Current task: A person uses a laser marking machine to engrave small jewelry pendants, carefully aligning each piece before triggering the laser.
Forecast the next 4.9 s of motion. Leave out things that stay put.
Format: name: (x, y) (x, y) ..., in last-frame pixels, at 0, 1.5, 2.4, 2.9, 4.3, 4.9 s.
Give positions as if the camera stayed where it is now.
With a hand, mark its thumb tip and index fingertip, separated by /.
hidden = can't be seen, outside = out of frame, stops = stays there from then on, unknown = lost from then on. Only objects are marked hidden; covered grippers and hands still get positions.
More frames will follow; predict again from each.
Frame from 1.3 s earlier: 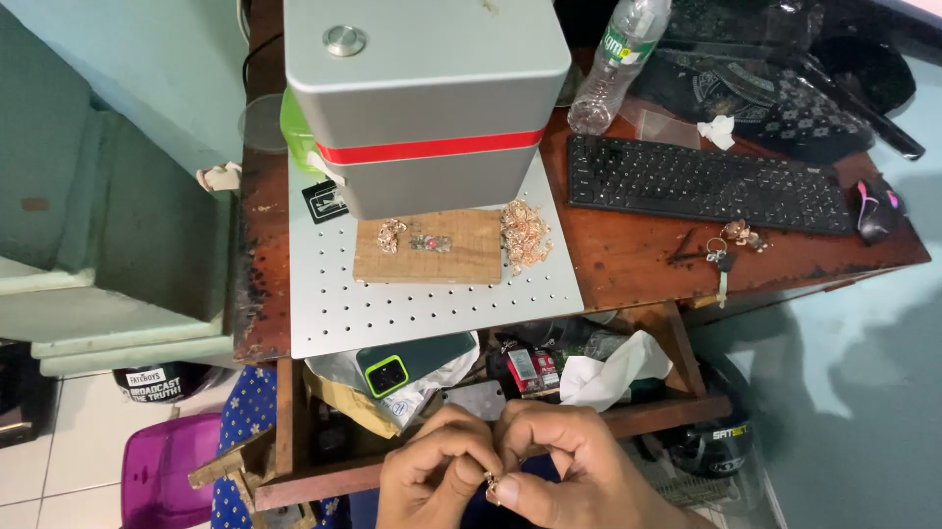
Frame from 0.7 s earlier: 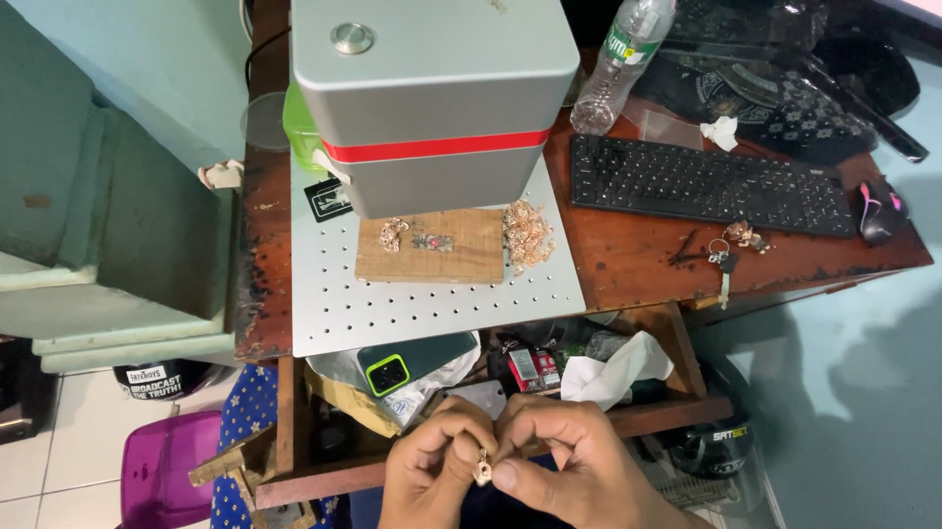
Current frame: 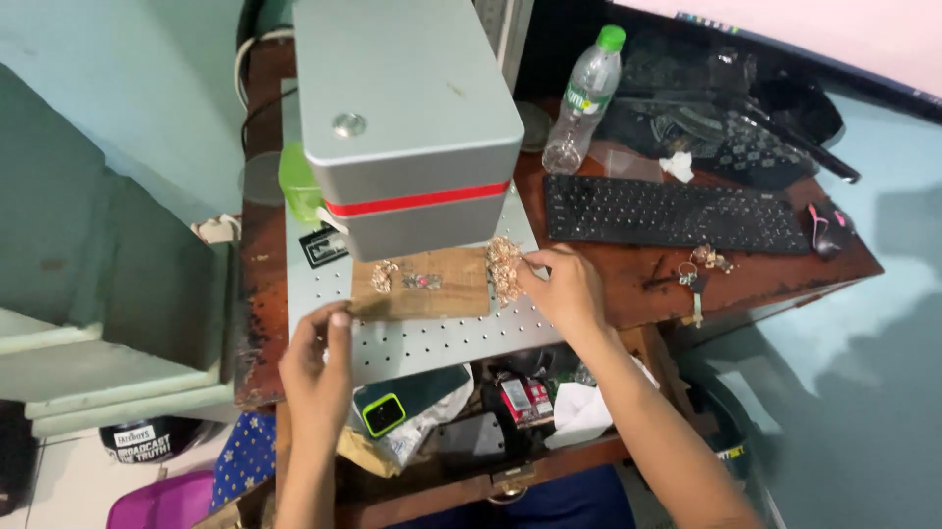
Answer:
bunch of rose-gold pendants: hidden hidden hidden (351, 287) (380, 277) (380, 277)
left hand: (342, 319)/(347, 304) (317, 274)/(327, 264) (303, 274)/(320, 264) (306, 273)/(323, 265) (308, 267)/(323, 260) (317, 271)/(329, 262)
right hand: (521, 264)/(523, 263) (333, 215)/(376, 234) (337, 287)/(368, 288) (344, 287)/(365, 285) (431, 276)/(433, 275) (369, 281)/(374, 276)

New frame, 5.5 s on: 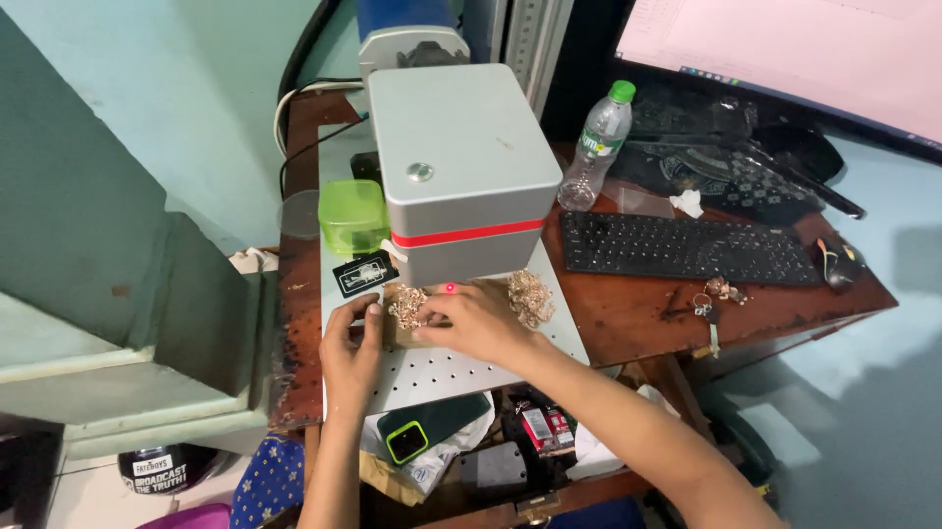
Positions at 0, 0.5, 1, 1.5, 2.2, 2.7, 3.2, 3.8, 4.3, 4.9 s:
small rose-gold pendant: hidden (427, 313) (437, 338) (428, 339) (454, 315) (446, 355) (483, 424) (464, 365) (453, 317) (449, 314)
left hand: (373, 306)/(375, 296) (409, 327)/(411, 313) (442, 353)/(435, 326) (430, 350)/(429, 331) (394, 325)/(393, 319) (458, 368)/(450, 342) (479, 428)/(481, 436) (411, 393)/(417, 377) (359, 401)/(365, 389) (352, 402)/(361, 391)
right hand: (413, 332)/(417, 324) (435, 325)/(432, 319) (446, 338)/(437, 328) (435, 348)/(430, 340) (464, 324)/(460, 327) (449, 354)/(450, 359) (494, 412)/(489, 397) (472, 366)/(464, 364) (461, 308)/(450, 315) (444, 283)/(474, 278)

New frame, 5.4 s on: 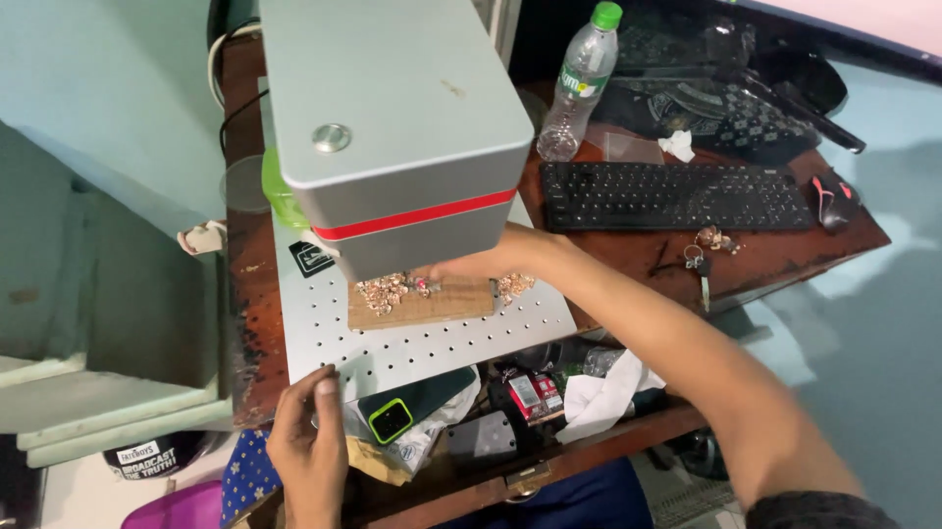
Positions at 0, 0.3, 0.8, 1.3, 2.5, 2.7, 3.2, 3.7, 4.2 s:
left hand: (331, 386)/(329, 370) (372, 346)/(329, 308) (376, 334)/(342, 302) stops
right hand: (432, 269)/(439, 268) (485, 319)/(485, 259) (481, 326)/(485, 258) (475, 321)/(483, 265) (571, 226)/(630, 188) (511, 275)/(554, 205) (439, 301)/(440, 271) (432, 291)/(434, 285) (433, 286)/(432, 276)

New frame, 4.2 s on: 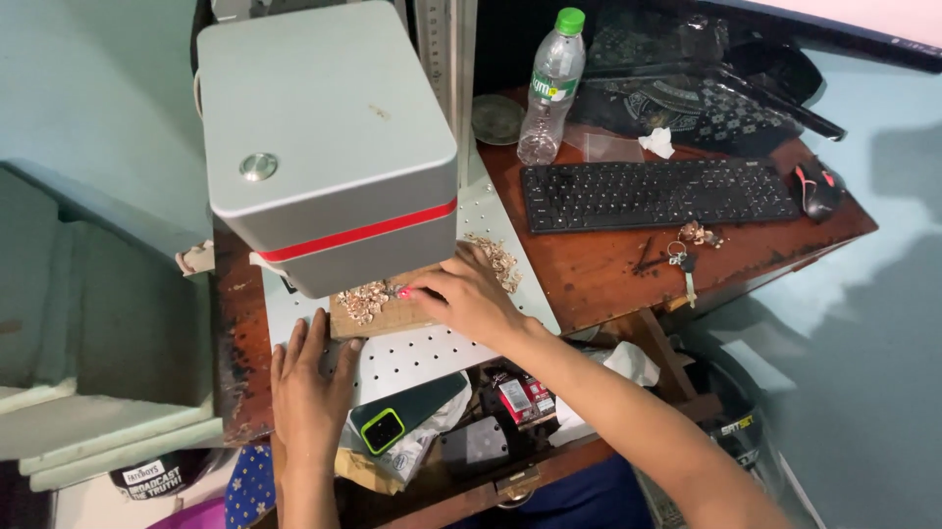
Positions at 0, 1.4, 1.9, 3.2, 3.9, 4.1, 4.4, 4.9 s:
small rose-gold pendant: hidden (367, 324) (378, 331) (399, 354) (400, 348) (402, 347) (404, 323) (400, 299)
left hand: (359, 343)/(319, 311) (365, 336)/(358, 320) (372, 344)/(378, 335) (404, 363)/(388, 329) (405, 358)/(379, 330) (402, 358)/(374, 323) (335, 341)/(329, 323) (318, 340)/(324, 329)
right hand: (410, 296)/(409, 286) (480, 271)/(473, 252) (391, 335)/(377, 323) (410, 359)/(402, 355) (408, 349)/(405, 350) (406, 347)/(404, 348) (408, 325)/(404, 333) (404, 300)/(405, 302)

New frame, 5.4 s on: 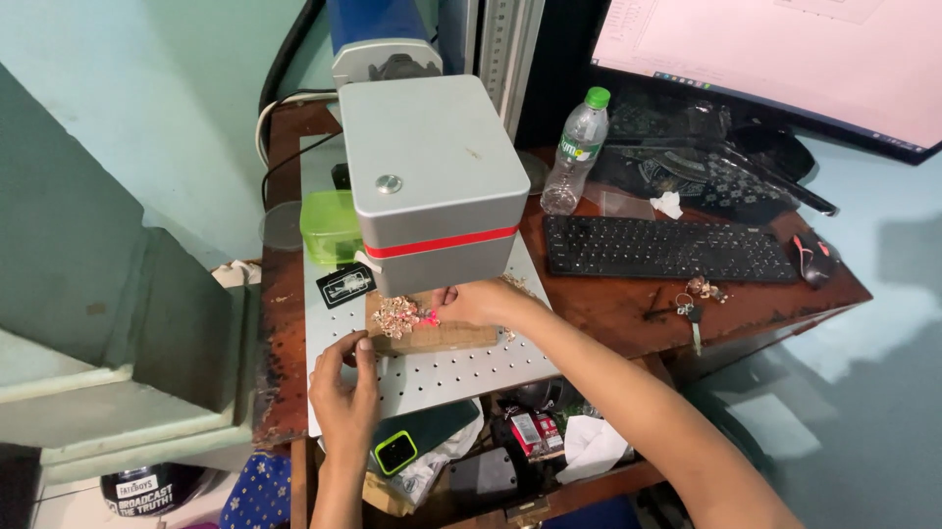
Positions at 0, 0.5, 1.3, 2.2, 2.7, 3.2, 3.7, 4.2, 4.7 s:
left hand: (364, 345)/(369, 337) (363, 345)/(366, 338) (386, 362)/(357, 327) stops
right hand: (446, 311)/(453, 310) (431, 314)/(436, 308) (479, 348)/(486, 297) (477, 334)/(485, 288) (486, 351)/(491, 312) (486, 351)/(491, 313) (485, 351)/(492, 311) stops

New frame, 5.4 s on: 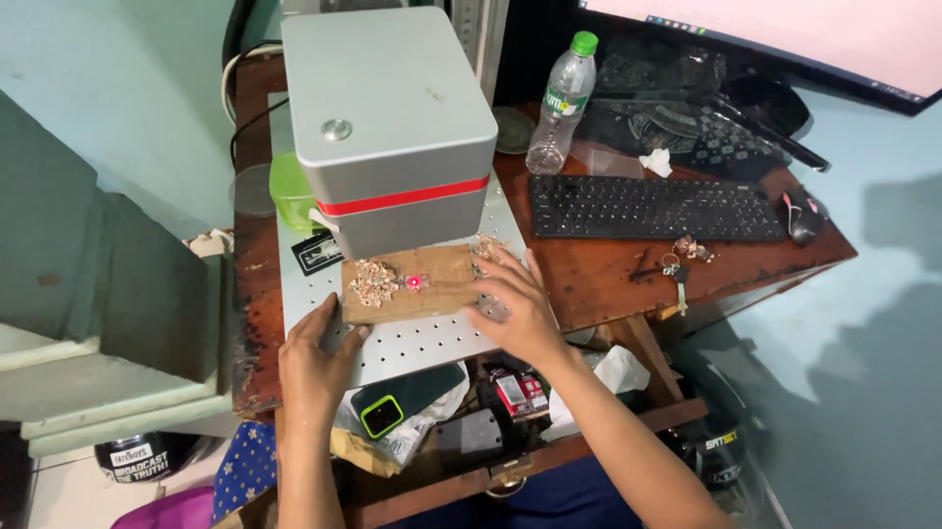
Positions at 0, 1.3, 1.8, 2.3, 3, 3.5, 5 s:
small rose-gold pendant: hidden (373, 295) (374, 302) (393, 328) (395, 319) (413, 290) (413, 285)
left hand: (362, 331)/(330, 296) (364, 330)/(335, 294) (364, 332)/(347, 303) (391, 344)/(391, 332) (373, 326)/(375, 311) (331, 319)/(333, 298) (370, 329)/(329, 296)
right hand: (459, 309)/(463, 287) (379, 301)/(373, 292) (383, 300)/(375, 296) (402, 335)/(391, 324) (408, 319)/(399, 316) (418, 282)/(410, 287) (463, 325)/(472, 260)

